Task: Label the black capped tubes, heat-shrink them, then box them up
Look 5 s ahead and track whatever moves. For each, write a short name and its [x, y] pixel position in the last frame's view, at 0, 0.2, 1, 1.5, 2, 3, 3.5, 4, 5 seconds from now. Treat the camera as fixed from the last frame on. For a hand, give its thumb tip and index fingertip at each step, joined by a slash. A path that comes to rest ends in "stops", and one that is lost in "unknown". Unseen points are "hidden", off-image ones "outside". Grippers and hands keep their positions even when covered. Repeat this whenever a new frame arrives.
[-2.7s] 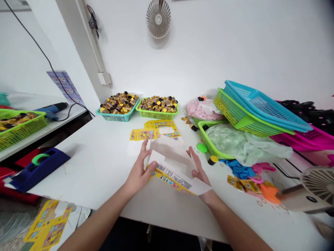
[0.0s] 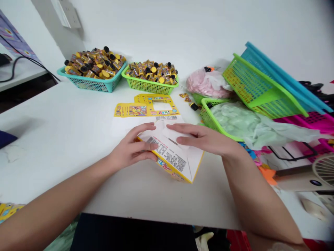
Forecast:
yellow printed display box: [171, 152] [169, 151] [170, 148] [170, 122] [168, 139] [175, 152] [172, 141] stops
green basket of labeled tubes: [151, 77] [151, 77] [151, 77] [151, 77] [151, 77] [151, 77] [150, 77] [155, 76] [171, 69]
left hand: [155, 157]/[157, 148] [155, 156]/[156, 147] [155, 154]/[154, 144] [107, 137]/[91, 108] [146, 164]/[150, 126] [148, 184]/[155, 132] [148, 136]/[142, 114] [143, 130]/[137, 117] [145, 133]/[139, 121]
right hand: [176, 141]/[165, 126] [176, 143]/[164, 128] [196, 112]/[184, 110] [204, 110]/[203, 98] [184, 163]/[190, 140] [165, 92]/[164, 89] [162, 80]/[161, 82] [168, 74]/[165, 77] [190, 76]/[187, 70]

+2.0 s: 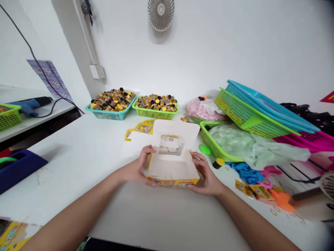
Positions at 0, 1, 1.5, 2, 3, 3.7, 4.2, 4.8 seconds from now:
yellow printed display box: [172, 160] [179, 173] [175, 163] stops
green basket of labeled tubes: [156, 107] [156, 107] [154, 107] [158, 106] [170, 101] [163, 115] [138, 122] [30, 210]
stack of flat yellow box blanks: [142, 131] [142, 131] [142, 131] [147, 135] [150, 136] hidden hidden [166, 124]
left hand: [153, 186]/[156, 150] [155, 208]/[160, 154] [154, 158]/[149, 139] [149, 152]/[144, 141] [151, 156]/[146, 144] [135, 105]/[141, 115] [108, 144]/[114, 131] outside
right hand: [189, 185]/[192, 162] [167, 120]/[166, 117] [164, 109]/[163, 110] [169, 104]/[167, 106] [187, 106]/[184, 102] [189, 122]/[187, 114] [177, 120]/[172, 124] [195, 129]/[189, 126]

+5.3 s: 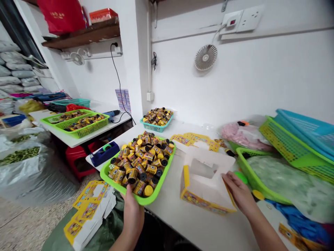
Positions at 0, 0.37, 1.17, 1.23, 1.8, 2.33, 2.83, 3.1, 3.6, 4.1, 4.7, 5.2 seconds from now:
yellow printed display box: [206, 183] [204, 183] [205, 180] [206, 181] [209, 185] [209, 186] [202, 183] [202, 184] [202, 185] [202, 186] [202, 190] [202, 192]
green basket of labeled tubes: [140, 165] [142, 154] [145, 144] stops
blue tape dispenser: [105, 153] [105, 153] [105, 153] [105, 153] [103, 157] [159, 195] [169, 168] [173, 157] stops
bunch of four yellow labeled tubes: hidden hidden hidden hidden hidden hidden hidden hidden hidden [157, 145] [189, 169] [204, 198]
left hand: [131, 182]/[126, 176] [137, 171]/[128, 165] [141, 157]/[133, 154] [134, 160]/[123, 157] [103, 166]/[95, 162] [155, 212]/[148, 196] unknown
right hand: [220, 176]/[218, 170] [222, 180]/[215, 178] [221, 179]/[216, 178] [222, 180]/[218, 179] [225, 180]/[217, 180] [226, 179]/[218, 179] [220, 180]/[212, 181] [219, 180]/[212, 182] [218, 182]/[210, 181] [218, 182]/[210, 181] [217, 183]/[207, 181] [221, 185]/[212, 181]

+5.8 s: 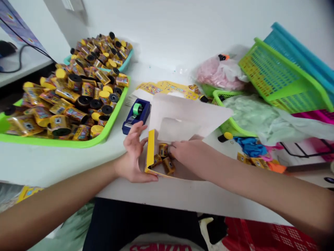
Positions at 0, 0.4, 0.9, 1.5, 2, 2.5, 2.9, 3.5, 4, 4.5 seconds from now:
yellow printed display box: [180, 148] [170, 141] [170, 143] [171, 145] stops
bunch of four yellow labeled tubes: [164, 159] [162, 152] [162, 151] [164, 151] [167, 154] [166, 156] [164, 152] [160, 152] [161, 155] [163, 158]
left hand: [158, 184]/[139, 136] [158, 187]/[144, 137] [158, 186]/[150, 140] [157, 189]/[152, 141] [158, 189]/[153, 141] [158, 190]/[154, 142] stops
right hand: [183, 152]/[176, 154] [188, 146]/[179, 146] [181, 147]/[174, 148] [176, 152]/[167, 149] [178, 153]/[177, 155] [175, 160]/[169, 156] [176, 151]/[171, 151] [168, 148]/[164, 148] [168, 150]/[167, 153] [162, 166]/[154, 158]

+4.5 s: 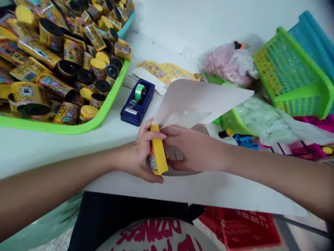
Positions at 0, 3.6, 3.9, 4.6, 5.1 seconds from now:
bunch of four yellow labeled tubes: [171, 153] [177, 137] stops
handful of yellow labeled tubes: hidden [49, 41] hidden hidden [124, 109]
yellow labeled tube: hidden hidden hidden [238, 139] [166, 140]
left hand: [160, 185]/[165, 136] [54, 68]/[56, 37] unknown

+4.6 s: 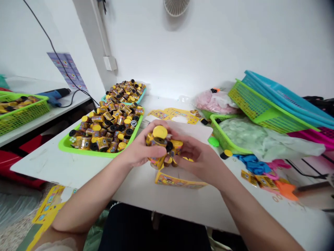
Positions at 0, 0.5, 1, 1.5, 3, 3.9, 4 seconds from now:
handful of yellow labeled tubes: [159, 145] [141, 141] [148, 146] [137, 140] [142, 137] [149, 140] [148, 139]
yellow labeled tube: [176, 146] [166, 159] [160, 162] stops
yellow labeled tube: hidden [146, 138] [155, 144] [176, 145] [178, 167] stops
yellow labeled tube: hidden hidden hidden [143, 148] [149, 143] [184, 168] [186, 169]
left hand: [165, 151]/[165, 127] [138, 139]/[149, 121] [151, 153]/[151, 135] [136, 138]/[139, 123] [148, 139]/[145, 124] [149, 145]/[155, 129] [149, 145]/[153, 126]
right hand: [174, 159]/[171, 140] [163, 171]/[159, 160] [155, 148]/[154, 131] [169, 158]/[171, 140] [181, 171]/[176, 161] unknown

